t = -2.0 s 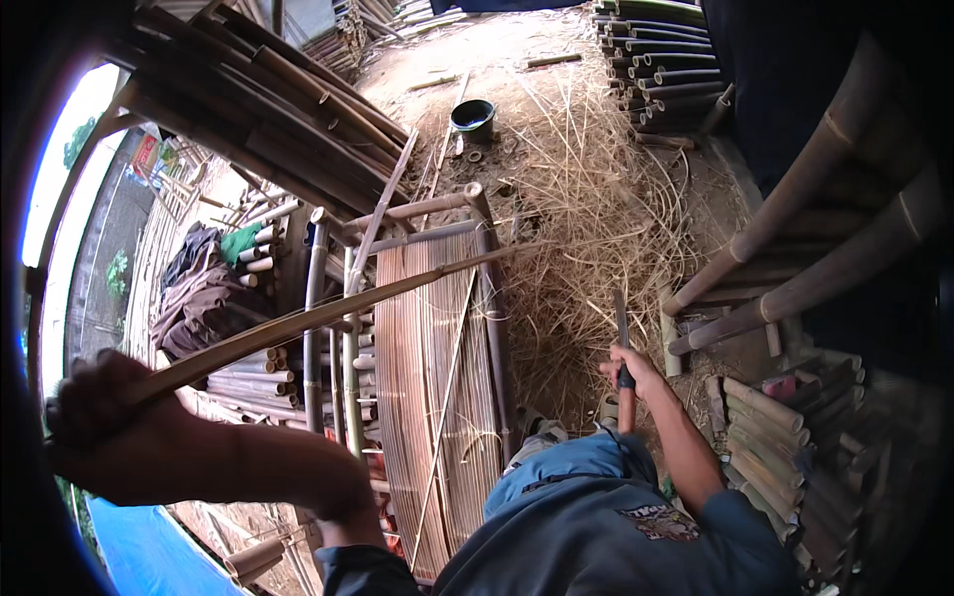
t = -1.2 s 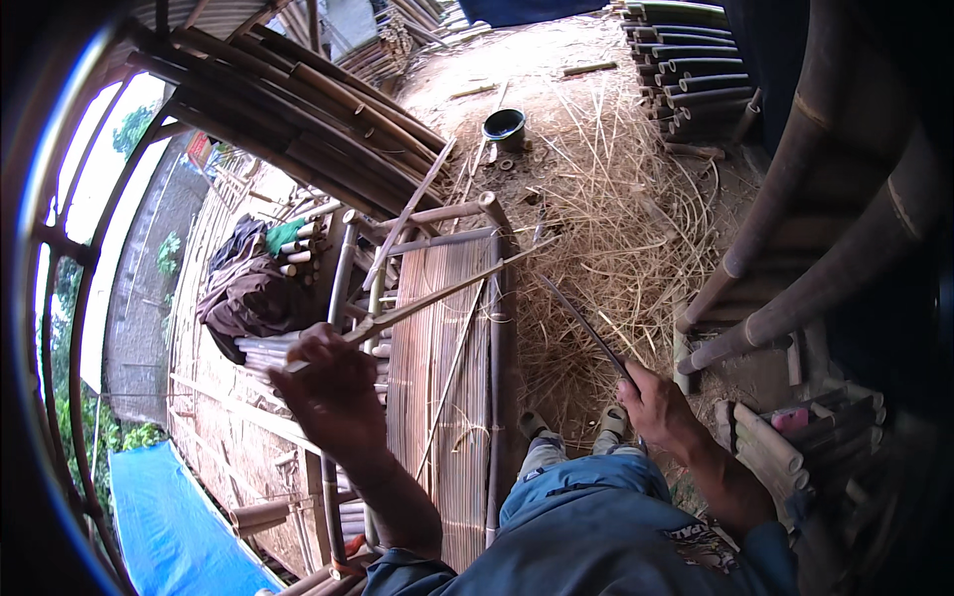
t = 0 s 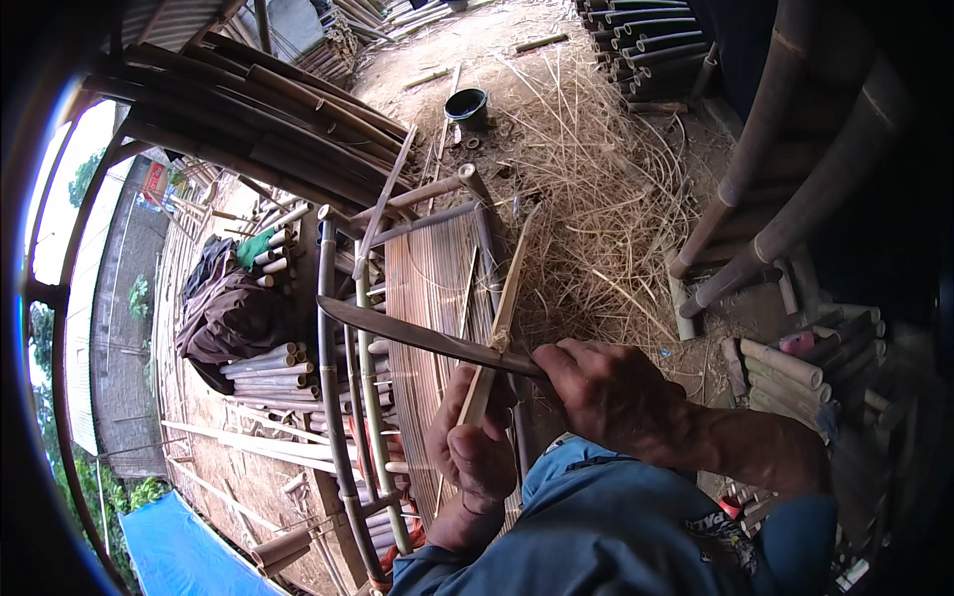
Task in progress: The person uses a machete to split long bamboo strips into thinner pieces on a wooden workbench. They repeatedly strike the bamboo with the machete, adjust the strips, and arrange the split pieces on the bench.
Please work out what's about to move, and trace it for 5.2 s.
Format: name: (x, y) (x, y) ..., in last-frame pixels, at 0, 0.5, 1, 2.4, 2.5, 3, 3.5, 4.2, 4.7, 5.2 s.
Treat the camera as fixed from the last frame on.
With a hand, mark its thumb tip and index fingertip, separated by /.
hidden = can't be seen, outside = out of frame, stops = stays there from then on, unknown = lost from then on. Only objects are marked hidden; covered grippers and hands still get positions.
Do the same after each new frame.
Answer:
machete: (477, 355) (469, 360) (441, 355) (529, 187) (529, 180) (551, 191) (556, 282) (589, 244) (554, 205) (578, 235)
long bamboo strip: (505, 316) (495, 309) (480, 306) (500, 104) (501, 101) (496, 103) (516, 124) (545, 157) (564, 153) (571, 168)
left hand: (442, 445)/(484, 374) (418, 439)/(463, 376) (410, 412)/(443, 371) (364, 69)/(420, 98) (368, 66)/(422, 91) (316, 54)/(380, 61) unknown
right hand: (544, 399)/(551, 380) (526, 389)/(539, 380) (498, 362)/(520, 359) (547, 196)/(559, 199) (546, 188)/(559, 193) (563, 205)/(572, 210) (574, 296)/(586, 299) (592, 236)/(605, 247) (585, 223)/(589, 221) (591, 248)/(603, 256)

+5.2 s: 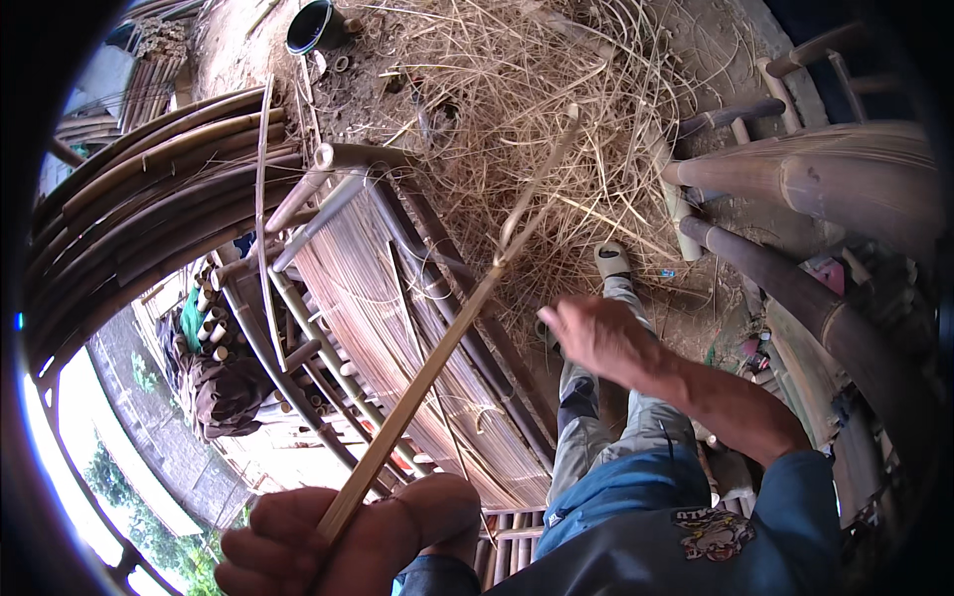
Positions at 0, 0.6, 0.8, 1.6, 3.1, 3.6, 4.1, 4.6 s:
machete: (514, 295) (520, 280) (441, 357) (550, 222) (369, 352) (246, 469) (290, 468) (200, 335)
long bamboo strip: (440, 358) (444, 334) (459, 327) (507, 213) (394, 511) (331, 519) (351, 529) (402, 560)
left hand: outside outside outside (386, 293)/(427, 289) (420, 578)/(415, 563) (328, 522)/(343, 511) (369, 549)/(383, 533) (409, 575)/(420, 560)
right hand: (542, 326)/(565, 330) (547, 306)/(564, 308) (502, 314)/(507, 309) (565, 229)/(572, 230) (333, 359)/(361, 355) (284, 505)/(286, 459) (304, 496)/(325, 448) (258, 350)/(267, 383)

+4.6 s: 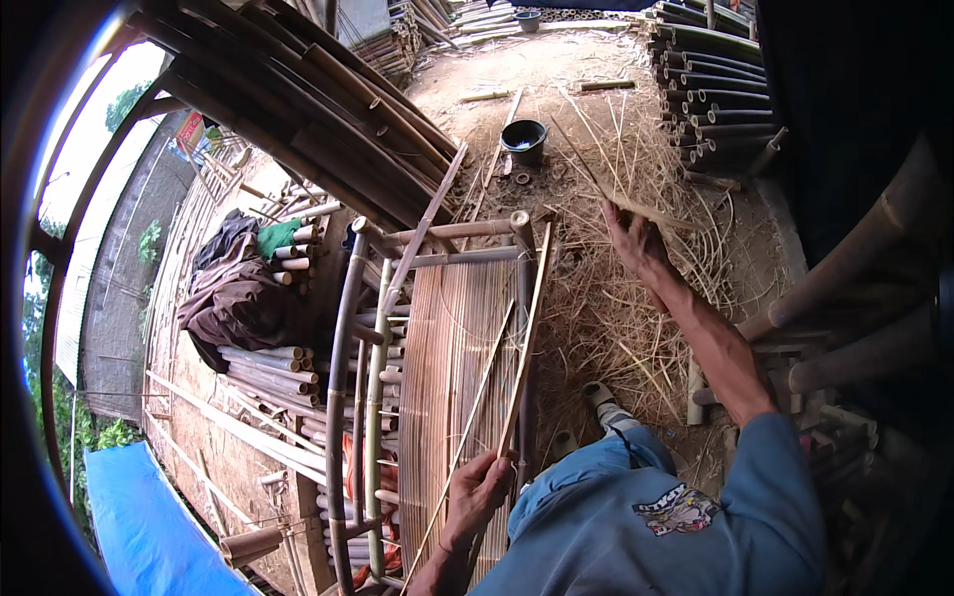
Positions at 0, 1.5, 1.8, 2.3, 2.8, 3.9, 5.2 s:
machete: (604, 197) (561, 274) (587, 240) (640, 157) (542, 343) (535, 266) (440, 348)
long bamboo strip: (505, 440) (524, 350) (541, 324) (558, 345) (542, 301) (348, 213) (434, 388)
left hand: (504, 456)/(516, 451) (516, 420)/(514, 414) (504, 469)/(505, 463) (473, 522)/(477, 522) (518, 398)/(535, 410) (286, 239)/(289, 217) (434, 464)/(438, 453)
right hand: (605, 223)/(613, 229) (558, 293)/(584, 290) (585, 260)/(611, 256) (648, 169)/(668, 182) (556, 343)/(583, 329) (523, 281)/(516, 295) (443, 369)/(476, 350)

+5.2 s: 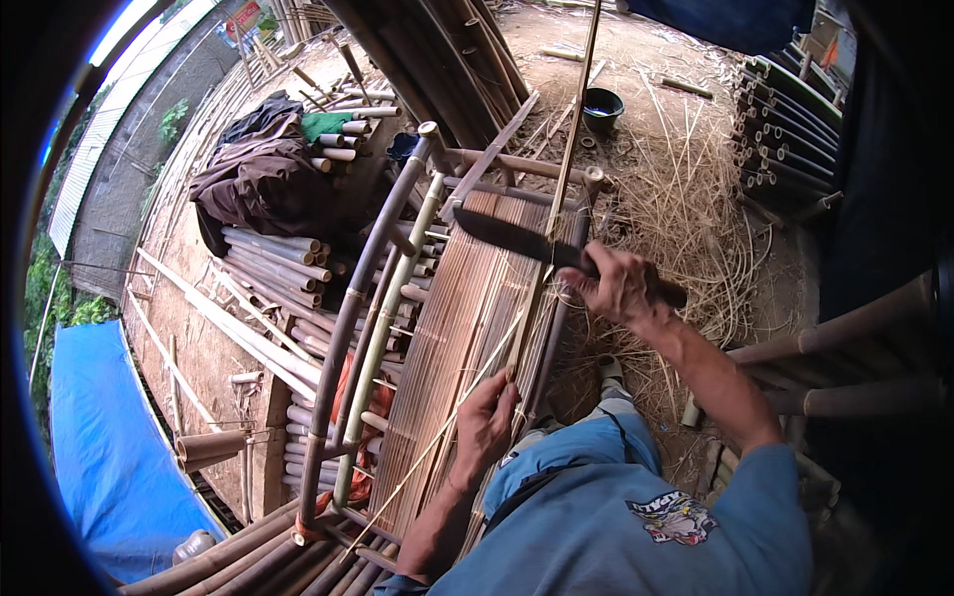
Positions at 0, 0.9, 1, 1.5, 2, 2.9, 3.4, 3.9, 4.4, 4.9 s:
machete: (563, 255) (577, 264) (628, 207) (610, 269) (639, 247) (572, 273) (548, 300) (588, 272) (619, 233) (713, 156)
long bamboo strip: (534, 298) (548, 286) (574, 279) (590, 265) (600, 262) (531, 293) (531, 288) (561, 278) (574, 266) (598, 267)
left hand: (512, 386)/(514, 375) (500, 404)/(513, 394) (496, 431)/(507, 420) (493, 436)/(498, 419) (484, 451)/(487, 429) (505, 387)/(516, 376) (511, 376)/(515, 373) (501, 414)/(505, 400) (455, 451)/(462, 451) (455, 461)/(446, 475)
right hand: (568, 276)/(596, 269) (585, 282)/(613, 284) (631, 235)/(653, 248) (622, 284)/(645, 279) (653, 269)/(671, 267) (579, 299)/(595, 279) (542, 325)/(571, 318) (594, 284)/(617, 286) (629, 246)/(648, 251) (707, 163)/(721, 175)

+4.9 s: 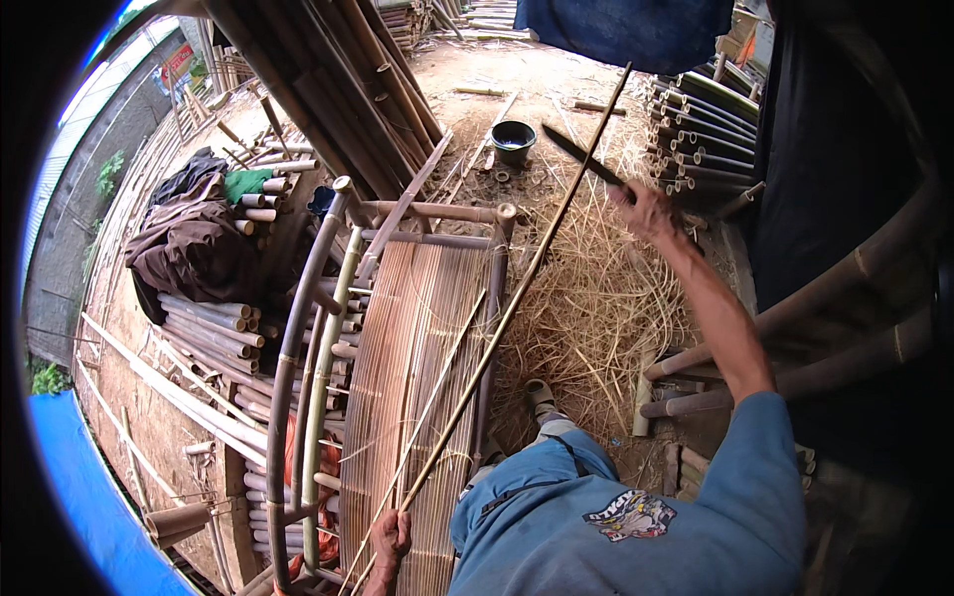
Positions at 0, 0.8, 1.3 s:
machete: (614, 182) (675, 111) (542, 265)
long bamboo strip: (511, 308) (530, 260) (536, 230)
left hand: (403, 515)/(399, 529) (471, 430)/(472, 423) (525, 284)/(533, 288)
right hand: (607, 191)/(624, 198) (683, 123)/(688, 137) (542, 287)/(557, 280)

